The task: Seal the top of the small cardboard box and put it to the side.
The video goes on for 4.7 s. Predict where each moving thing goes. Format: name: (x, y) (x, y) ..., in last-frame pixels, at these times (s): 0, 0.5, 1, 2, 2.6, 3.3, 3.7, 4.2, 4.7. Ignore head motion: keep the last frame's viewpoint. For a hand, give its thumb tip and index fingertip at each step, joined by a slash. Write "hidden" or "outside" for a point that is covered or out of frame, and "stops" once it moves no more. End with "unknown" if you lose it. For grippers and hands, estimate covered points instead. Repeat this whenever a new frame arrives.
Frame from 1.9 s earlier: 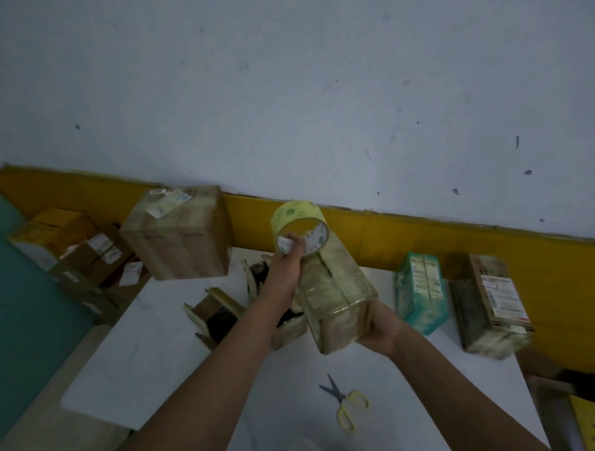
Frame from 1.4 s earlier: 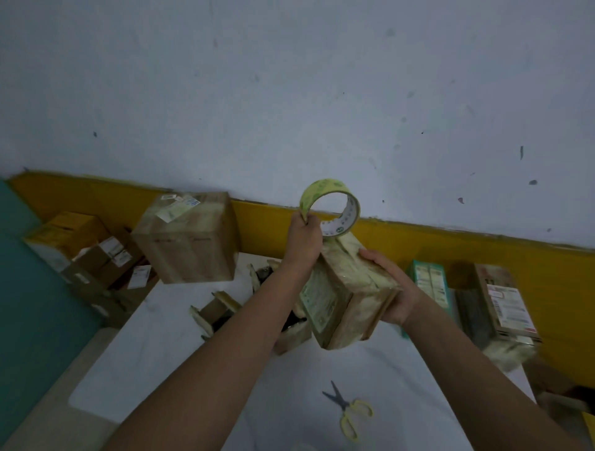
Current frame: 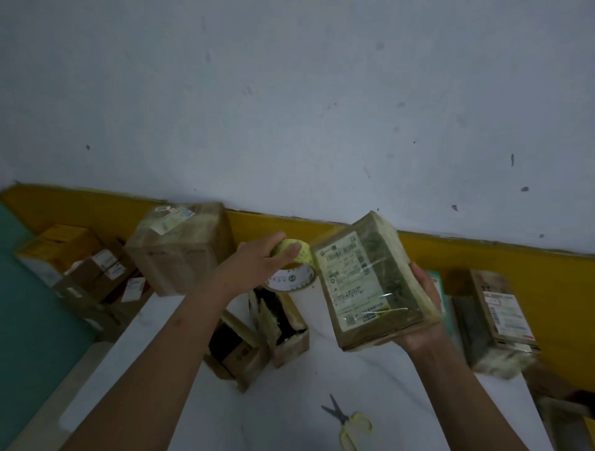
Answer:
yellow-green tape roll: (292, 266) (297, 279) (302, 290) outside (312, 441) outside outside outside outside
small cardboard box with white label: (374, 281) (360, 260) (347, 240) (339, 397) (339, 394) (337, 381) stops
yellow-handled scissors: (347, 421) (347, 421) (347, 421) hidden (373, 361) (298, 362) (339, 391) (333, 428) (334, 441)

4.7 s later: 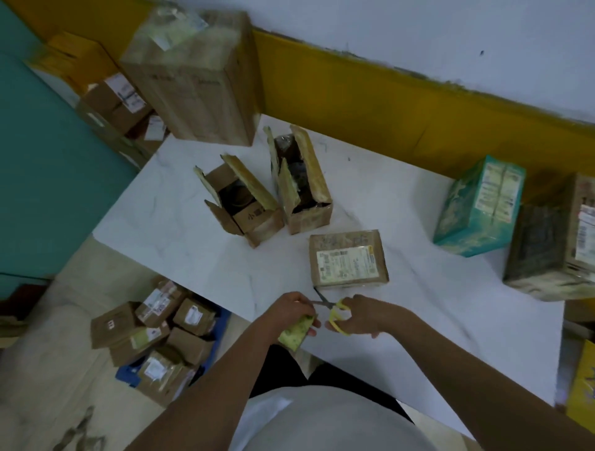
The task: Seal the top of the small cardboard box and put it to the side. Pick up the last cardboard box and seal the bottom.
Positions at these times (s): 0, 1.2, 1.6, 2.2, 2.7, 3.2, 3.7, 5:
yellow-green tape roll: (296, 332) (207, 342) (188, 328) (200, 315) (200, 315) (201, 314) (201, 314) hidden
small cardboard box with white label: (349, 259) (349, 259) (349, 259) (349, 259) (349, 259) (347, 257) (373, 245) (495, 96)
yellow-handled scissors: (333, 309) (297, 292) stops
left hand: (314, 313)/(312, 309) (213, 326)/(218, 321) (198, 304)/(199, 312) (207, 290)/(211, 293) (194, 285)/(185, 280) (277, 268)/(281, 263) (337, 258)/(326, 233) (466, 123)/(450, 66)
right hand: (324, 323)/(336, 302) (221, 313)/(223, 316) (202, 288)/(209, 294) (213, 281)/(230, 269) (245, 308)/(248, 300) (312, 276)/(324, 246) (392, 284)/(365, 258) (517, 134)/(547, 97)

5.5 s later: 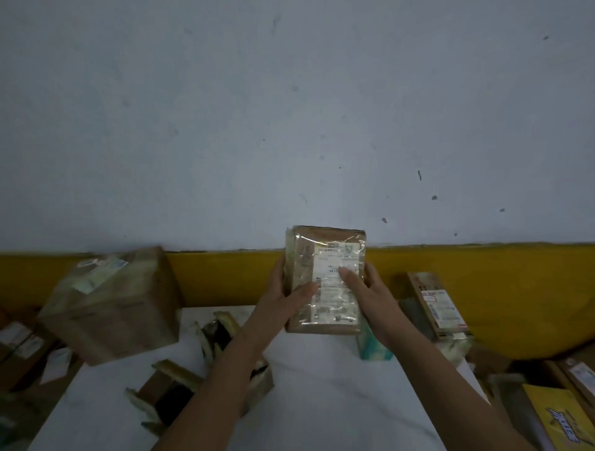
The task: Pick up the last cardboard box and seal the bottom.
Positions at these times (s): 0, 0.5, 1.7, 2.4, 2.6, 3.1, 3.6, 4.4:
small cardboard box with white label: (325, 280) (306, 305) (326, 316) stops
long open cardboard box with dark contents: hidden hidden hidden (235, 348) (254, 356) (315, 386) (300, 397) (308, 388)
left hand: (318, 284)/(305, 255) (288, 295)/(293, 290) (311, 316)/(302, 308) (230, 359)/(229, 356) (235, 363)/(230, 365) (295, 388)/(292, 378) (303, 395)/(306, 397) (239, 405)/(236, 413)
right hand: (340, 269)/(343, 262) (327, 311)/(323, 302) (343, 319)/(348, 319) (260, 351)/(260, 358) (278, 345)/(280, 350) (341, 358)/(337, 365) (324, 392)/(318, 373) (253, 408)/(249, 402)

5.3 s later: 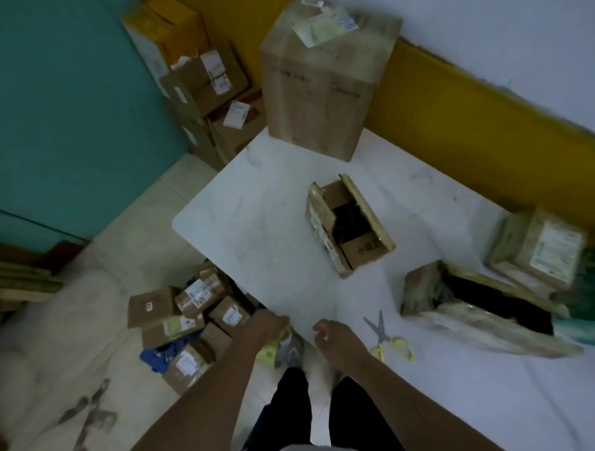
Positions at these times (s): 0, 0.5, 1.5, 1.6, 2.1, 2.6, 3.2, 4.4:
yellow-green tape roll: (273, 347) (371, 323) outside outside outside outside (519, 385) (537, 338)
left hand: (286, 322)/(285, 322) (382, 290)/(389, 295) (516, 348)/(502, 361) (518, 308)/(507, 338) (490, 339)/(491, 338) (480, 337)/(482, 342) (490, 352)/(501, 359) (494, 324)/(516, 348)
right hand: (316, 331)/(314, 329) (385, 289)/(382, 293) outside outside (573, 385)/(589, 397) (556, 335)/(559, 344) (524, 343)/(523, 348) (505, 334)/(496, 327)

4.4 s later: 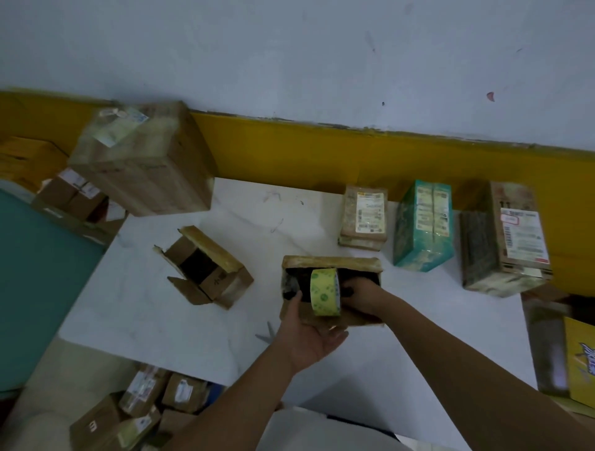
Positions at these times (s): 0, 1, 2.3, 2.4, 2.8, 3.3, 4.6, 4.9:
yellow-green tape roll: (325, 292) (326, 299) (321, 311) (321, 310) (320, 311) (318, 316) (325, 307) (325, 307)
yellow-handled scissors: (270, 338) (270, 338) (270, 338) (270, 338) (270, 338) (270, 338) (283, 351) (290, 364)
long open cardboard box with dark contents: (332, 289) (327, 275) (332, 269) (332, 269) (332, 269) (331, 272) (331, 261) (328, 256)
left hand: (311, 294)/(337, 304) (319, 297)/(328, 297) (325, 288)/(330, 292) (324, 287)/(333, 289) (324, 290)/(336, 290) (329, 299)/(333, 303) (262, 365)/(271, 346) (269, 367)/(273, 364)
right hand: (336, 296)/(335, 293) (348, 318)/(331, 286) (339, 286)/(323, 279) (330, 284)/(321, 287) (325, 277)/(332, 291) (327, 272)/(333, 278) (315, 290)/(310, 270) (305, 353)/(302, 344)

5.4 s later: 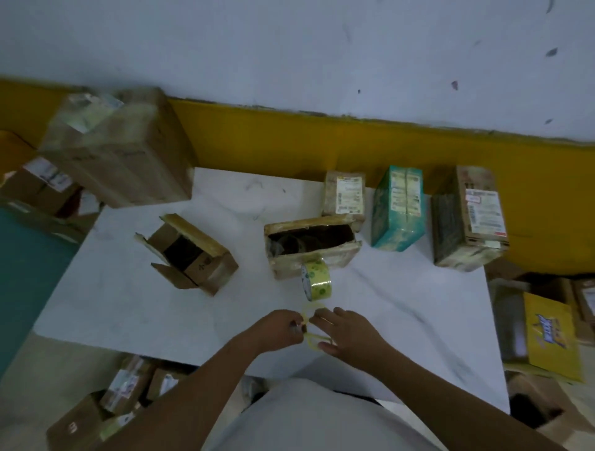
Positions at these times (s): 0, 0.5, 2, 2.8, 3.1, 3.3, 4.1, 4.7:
yellow-green tape roll: (316, 280) (322, 280) (306, 280) (294, 277) (281, 276) (275, 281) (256, 321) (209, 337)
yellow-handled scissors: (311, 330) (359, 262) (326, 265) (307, 265) (310, 264) (310, 265) (311, 308) (312, 308)
left hand: (299, 335)/(300, 333) (315, 273)/(304, 274) (309, 260)/(294, 248) (299, 262)/(289, 251) (295, 260)/(297, 264) (290, 267)/(290, 268) (263, 307)/(266, 300) (234, 311)/(229, 304)
right hand: (322, 350)/(313, 325) (357, 277)/(363, 254) (319, 270)/(342, 283) (302, 273)/(324, 279) (302, 272)/(330, 288) (307, 277)/(331, 285) (329, 308)/(328, 309) (226, 303)/(227, 297)

